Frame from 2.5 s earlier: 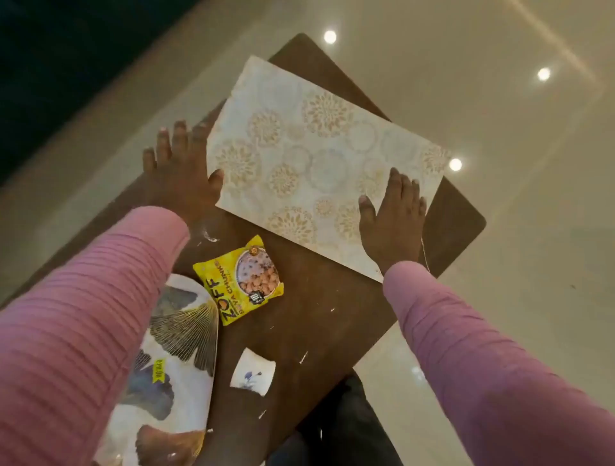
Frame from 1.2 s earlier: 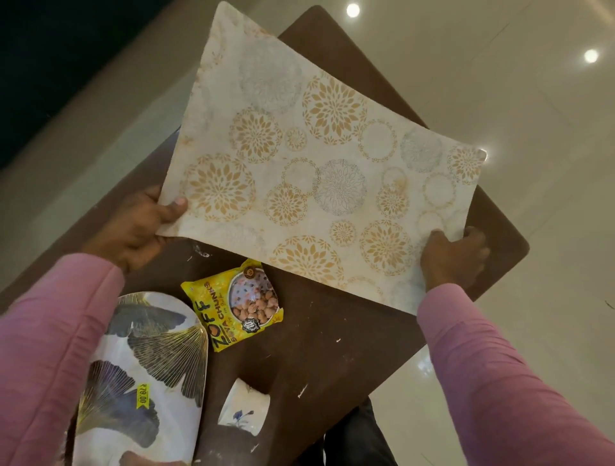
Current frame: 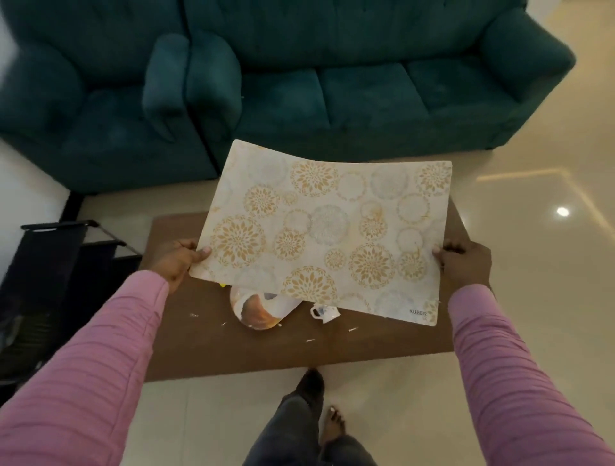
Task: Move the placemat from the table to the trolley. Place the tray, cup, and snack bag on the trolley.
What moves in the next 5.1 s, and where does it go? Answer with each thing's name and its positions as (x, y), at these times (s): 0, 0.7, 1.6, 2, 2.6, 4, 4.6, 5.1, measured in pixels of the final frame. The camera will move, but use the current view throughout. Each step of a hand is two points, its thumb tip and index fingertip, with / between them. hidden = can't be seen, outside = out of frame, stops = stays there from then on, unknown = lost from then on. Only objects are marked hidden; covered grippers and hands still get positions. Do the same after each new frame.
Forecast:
cream placemat with gold floral pattern: (327, 231) (147, 293) outside outside (27, 229) (57, 271) stops
left hand: (210, 253)/(212, 247) outside outside outside outside outside outside outside
right hand: (434, 250)/(441, 246) (252, 281)/(253, 276) (66, 233)/(65, 233) (40, 221)/(29, 220) (58, 223)/(61, 221) (30, 254)/(52, 242) outside outside

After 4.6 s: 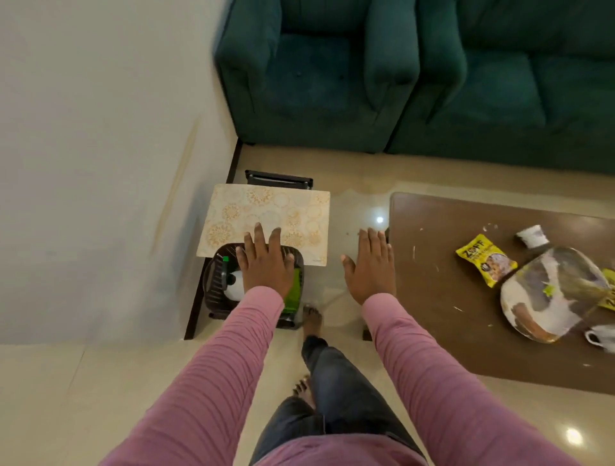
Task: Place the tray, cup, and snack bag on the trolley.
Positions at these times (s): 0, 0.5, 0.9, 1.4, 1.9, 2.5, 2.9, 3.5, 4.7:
oval tray with leaf print: (554, 293) (554, 293) (554, 293) (554, 293) (554, 293) (550, 288) (537, 289) (546, 285) (548, 283)
white cup with blue flower: (603, 337) (603, 337) (603, 337) (603, 337) (603, 337) (603, 337) (603, 337) (603, 337) (576, 288)
white cup with blue flower: (532, 236) (532, 236) (532, 236) (532, 236) (532, 236) (532, 236) (532, 236) (532, 236) (556, 260)
left hand: (287, 253)/(274, 227) (378, 308)/(368, 270) (477, 337)/(466, 295) (571, 343)/(560, 302) (603, 312)/(591, 280) (523, 318)/(501, 309) (501, 311)/(479, 308) (496, 268)/(480, 275) (562, 271)/(560, 249)
right hand: (347, 254)/(364, 229) (436, 313)/(463, 283) (547, 353)/(577, 319) outside outside (593, 278)/(600, 261) (599, 269)/(596, 266) (612, 289)/(614, 296) (562, 296)/(574, 279)

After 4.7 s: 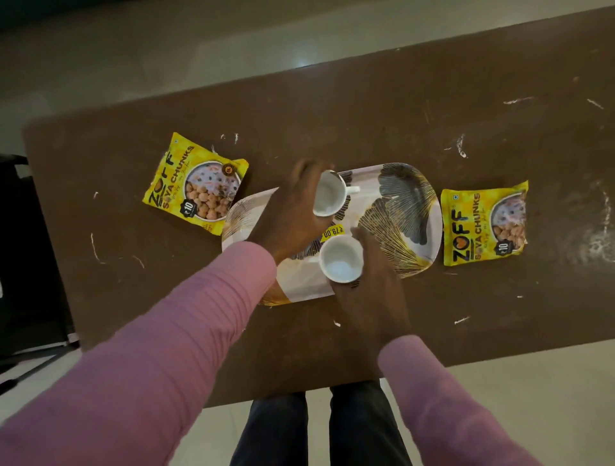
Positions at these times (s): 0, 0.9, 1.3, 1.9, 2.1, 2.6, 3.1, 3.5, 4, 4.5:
oval tray with leaf print: (332, 233) (332, 233) (332, 233) (332, 233) (332, 233) (332, 233) (332, 233) (330, 236) (326, 303) outside
white cup with blue flower: (341, 259) (329, 269) stops
yellow soya chunks snack bag: (484, 224) (484, 224) (470, 206) (454, 187) (391, 218) (391, 213) stops
yellow soya chunks snack bag: (196, 184) (196, 184) (193, 182) (238, 222) (269, 243) (263, 240) stops

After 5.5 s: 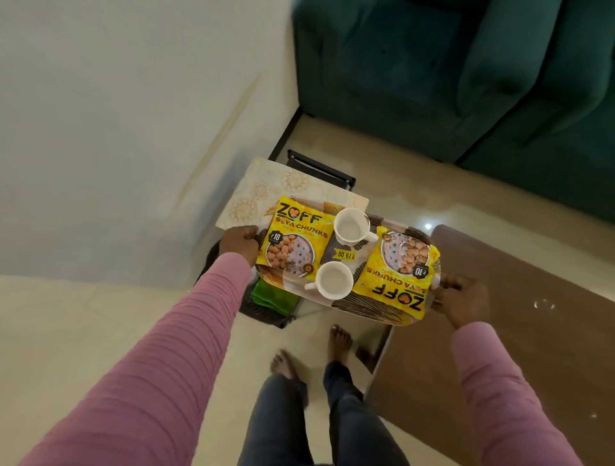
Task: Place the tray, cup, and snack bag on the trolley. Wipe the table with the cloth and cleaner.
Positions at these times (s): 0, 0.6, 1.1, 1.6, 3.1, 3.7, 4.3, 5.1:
oval tray with leaf print: (346, 259) (292, 199) (290, 220) stops
left hand: (249, 246)/(254, 230) (235, 184)/(237, 177) (238, 207)/(240, 198) (240, 204)/(242, 193) (345, 407)/(342, 366) (264, 328)/(243, 304) (238, 274)/(221, 251) (252, 270)/(236, 250)
right hand: (432, 289)/(429, 282) (347, 224)/(343, 218) (337, 242)/(337, 239) (345, 254)/(359, 249) (397, 418)/(412, 385) (304, 319)/(298, 295) (269, 278)/(259, 272) (264, 281)/(263, 274)

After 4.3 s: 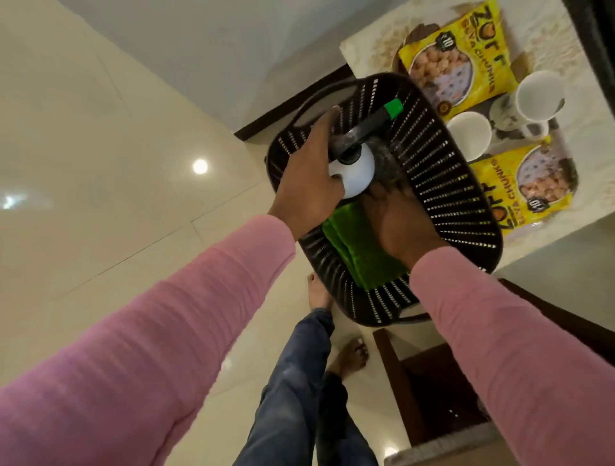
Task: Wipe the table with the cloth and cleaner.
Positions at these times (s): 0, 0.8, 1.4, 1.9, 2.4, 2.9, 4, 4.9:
white spray bottle with black and green nozzle: (352, 161) (357, 177) outside outside outside outside outside outside
green cleaning cloth: (363, 245) (366, 244) outside outside outside outside (560, 453) outside
left hand: (336, 178)/(335, 111) (375, 194)/(371, 129) outside outside outside outside outside outside
right hand: (373, 213)/(360, 190) (370, 221)/(370, 202) outside outside outside outside (509, 464)/(534, 435) outside

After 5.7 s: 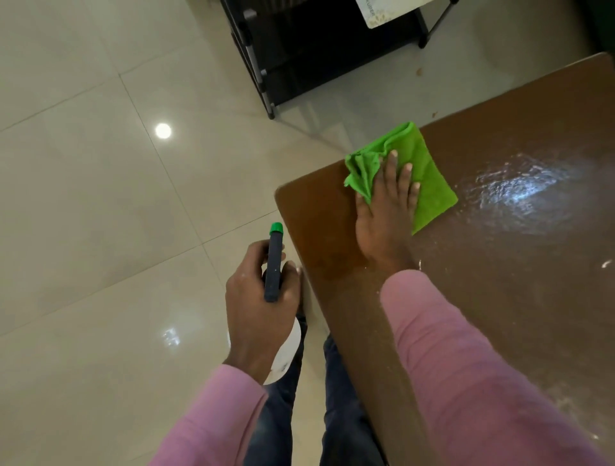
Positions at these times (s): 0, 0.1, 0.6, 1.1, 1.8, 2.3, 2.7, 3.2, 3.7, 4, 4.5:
white spray bottle with black and green nozzle: (271, 312) (277, 313) (297, 311) (322, 305) (356, 255) (390, 263) (387, 294) (422, 279) (437, 212) (449, 214) (458, 206)
green cleaning cloth: (401, 178) (354, 209) (410, 222) (460, 221) (366, 285) (376, 298) (413, 378) (397, 364) (452, 403) (455, 311) (469, 252)
left hand: (293, 259)/(287, 246) (298, 261)/(300, 250) (321, 263)/(319, 252) (354, 262)/(355, 248) (397, 235)/(402, 227) (434, 261)/(450, 257) (436, 309)/(441, 303) (460, 323)/(455, 310) (478, 239)/(480, 238) (491, 235)/(490, 233) (496, 219)/(501, 222)
right hand: (359, 194)/(385, 157) (316, 243)/(329, 200) (369, 254)/(390, 209) (420, 243)/(449, 203) (315, 298)/(349, 256) (328, 293)/(385, 277) (379, 344)/(425, 365) (367, 335)/(415, 358) (436, 367)/(471, 402) (419, 307)/(472, 302) (436, 235)/(485, 229)

